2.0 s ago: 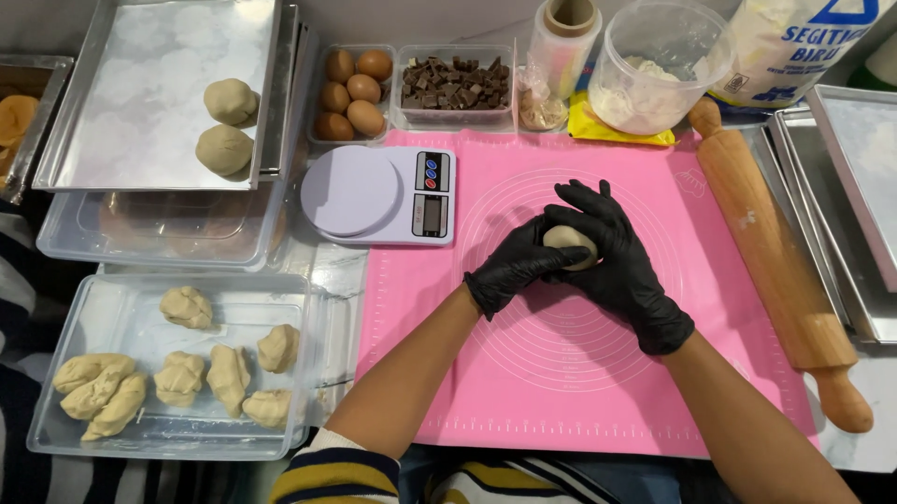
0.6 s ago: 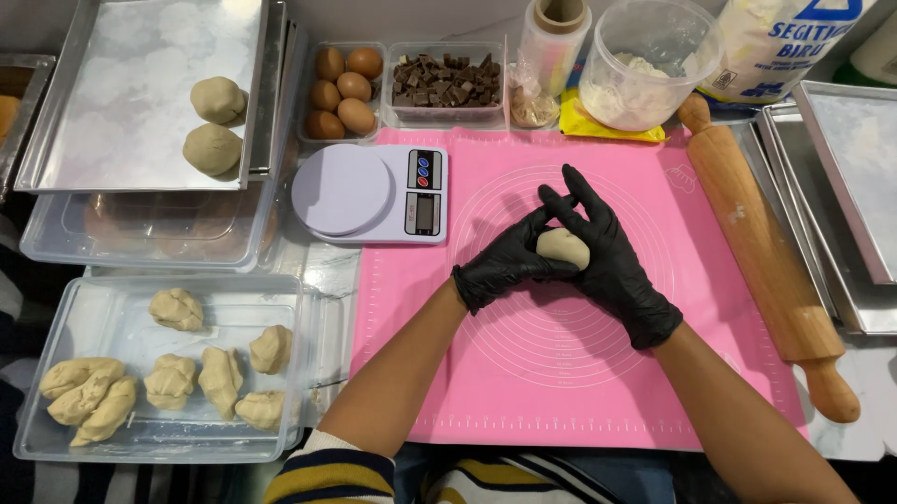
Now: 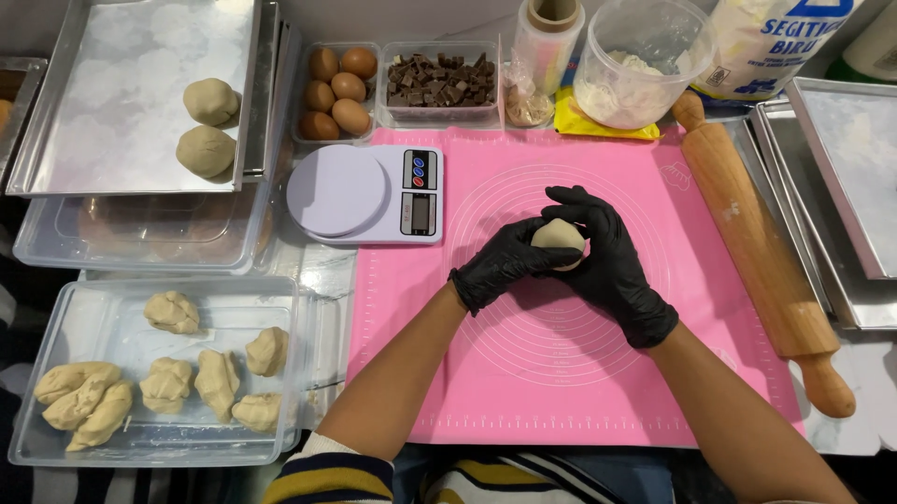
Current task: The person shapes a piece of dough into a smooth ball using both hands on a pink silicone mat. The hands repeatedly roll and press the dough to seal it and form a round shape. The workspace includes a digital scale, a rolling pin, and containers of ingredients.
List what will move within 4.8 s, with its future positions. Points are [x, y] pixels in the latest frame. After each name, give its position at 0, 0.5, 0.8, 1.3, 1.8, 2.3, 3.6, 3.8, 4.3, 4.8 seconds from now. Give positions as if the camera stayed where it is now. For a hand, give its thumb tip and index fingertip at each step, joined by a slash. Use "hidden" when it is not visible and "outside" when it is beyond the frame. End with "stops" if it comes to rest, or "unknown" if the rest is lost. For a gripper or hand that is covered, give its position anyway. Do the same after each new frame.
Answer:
smooth beige dough ball: [558, 244] [557, 249] [556, 250] [556, 245] [555, 242] [551, 233] [553, 247] [553, 249] [551, 251] [545, 258]
left hand: [584, 256]/[573, 229] [588, 256]/[575, 236] [590, 261]/[575, 238] [587, 260]/[574, 227] [585, 253]/[572, 212] [569, 236]/[557, 200] [563, 232]/[572, 238] [564, 232]/[579, 237] [571, 245]/[568, 233] [486, 190]/[491, 167]
right hand: [534, 259]/[549, 205] [530, 254]/[531, 212] [523, 259]/[533, 207] [529, 256]/[543, 205] [539, 253]/[543, 205] [531, 257]/[544, 190] [528, 286]/[534, 207] [534, 289]/[539, 207] [527, 286]/[524, 219] [525, 268]/[514, 232]

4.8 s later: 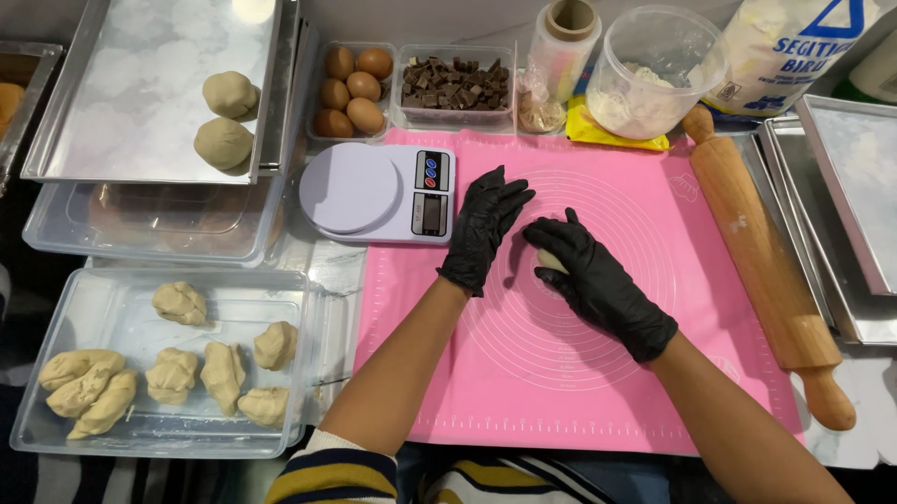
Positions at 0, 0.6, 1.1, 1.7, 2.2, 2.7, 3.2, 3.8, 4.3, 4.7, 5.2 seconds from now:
left hand: [497, 193]/[502, 170] [503, 193]/[507, 169] [513, 199]/[521, 168] [564, 253]/[559, 234] [564, 265]/[559, 236] [556, 243]/[552, 240] [572, 261]/[557, 225] [568, 263]/[560, 220] [577, 276]/[564, 234] [570, 265]/[560, 244] [574, 265]/[567, 240]
right hand: [534, 272]/[524, 235] [528, 279]/[514, 253] [538, 289]/[534, 231] [521, 282]/[543, 208] [528, 277]/[550, 221] [537, 285]/[545, 222] [528, 270]/[546, 216] [529, 281]/[540, 222] stops

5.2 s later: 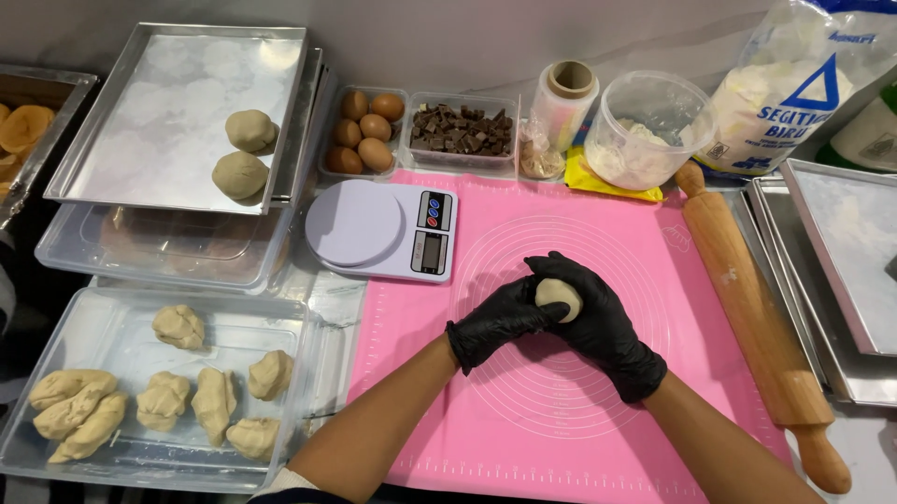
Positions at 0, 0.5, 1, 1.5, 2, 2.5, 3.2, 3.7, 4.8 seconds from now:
left hand: [569, 308]/[563, 283] [576, 306]/[573, 280] [558, 295]/[562, 291] [587, 312]/[571, 282] [563, 298]/[559, 302] [559, 290]/[558, 300] [557, 289]/[561, 299] [556, 284]/[561, 291] [579, 302]/[577, 283]
right hand: [524, 317]/[539, 267] [524, 313]/[541, 270] [524, 323]/[537, 268] [522, 312]/[540, 269] [526, 333]/[535, 274] [523, 335]/[533, 256] [535, 331]/[536, 277] [522, 307]/[526, 271] [521, 309]/[525, 282]

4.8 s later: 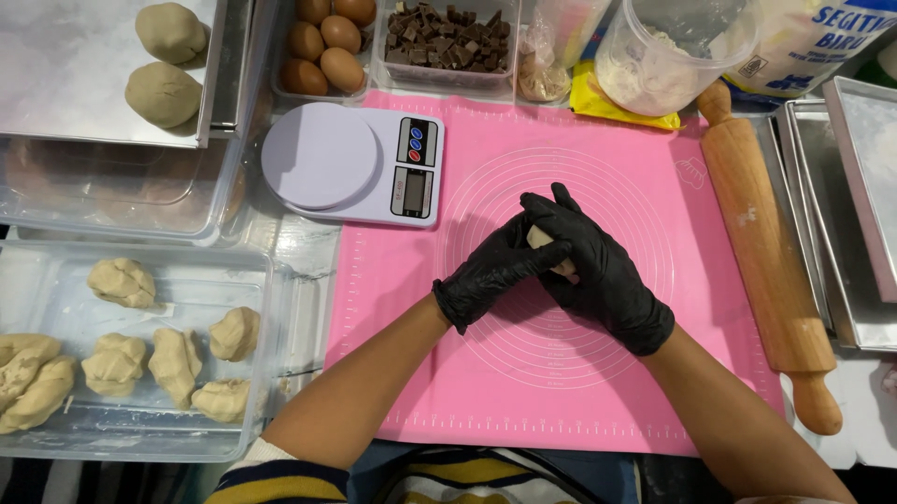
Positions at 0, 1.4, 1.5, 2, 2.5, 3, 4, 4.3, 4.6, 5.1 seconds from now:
left hand: [584, 251]/[580, 227] [569, 236]/[574, 250] [561, 250]/[582, 240] [549, 224]/[578, 229] [547, 223]/[577, 231] [542, 211]/[575, 223] [530, 201]/[569, 221] [530, 191]/[570, 215] [529, 184]/[571, 213] [536, 214]/[554, 215]
right hand: [516, 257]/[521, 226] [535, 237]/[548, 195] [536, 239]/[547, 201] [530, 268]/[547, 206] [525, 267]/[549, 209] [525, 263]/[540, 195] [514, 276]/[547, 204] [533, 259]/[553, 193] [516, 296]/[536, 195] [518, 288]/[533, 195]

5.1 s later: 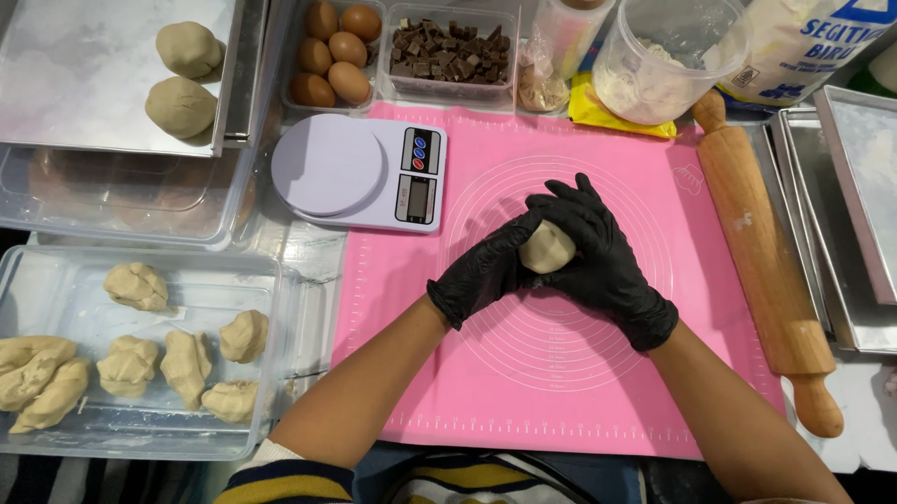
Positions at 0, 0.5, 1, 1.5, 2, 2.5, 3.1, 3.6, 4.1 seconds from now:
left hand: [535, 220]/[554, 221] [588, 246]/[572, 214] [580, 254]/[568, 227] [522, 209]/[514, 178] [521, 205]/[515, 182] [578, 245]/[575, 223] [574, 239]/[566, 215] [559, 235]/[554, 210] [561, 231]/[556, 208]
right hand: [518, 292]/[532, 202] [519, 263]/[547, 199] [526, 274]/[536, 211] [519, 268]/[507, 233] [527, 279]/[525, 198] [528, 306]/[566, 185] [515, 284]/[551, 184] [589, 228]/[556, 195] [580, 229]/[552, 194]

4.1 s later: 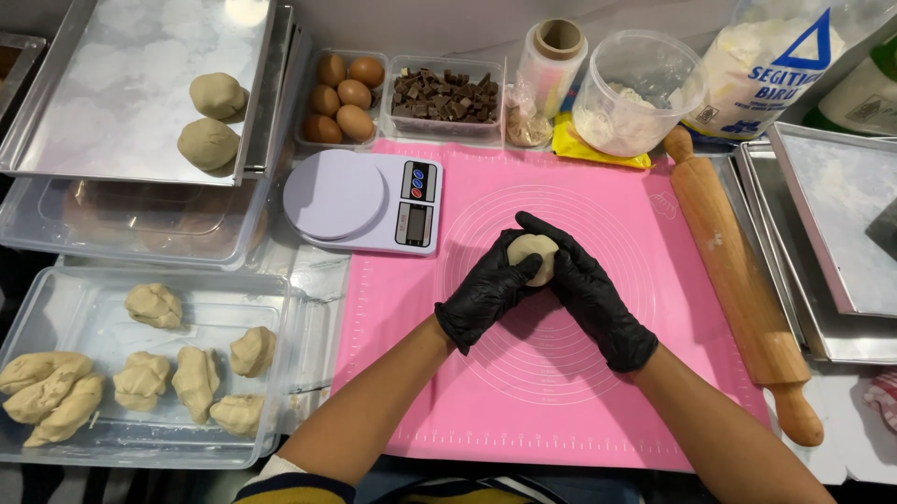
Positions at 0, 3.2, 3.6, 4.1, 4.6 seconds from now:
left hand: [546, 250]/[541, 230] [573, 264]/[565, 258] [562, 259]/[554, 253] [538, 247]/[538, 248] [547, 256]/[547, 246]

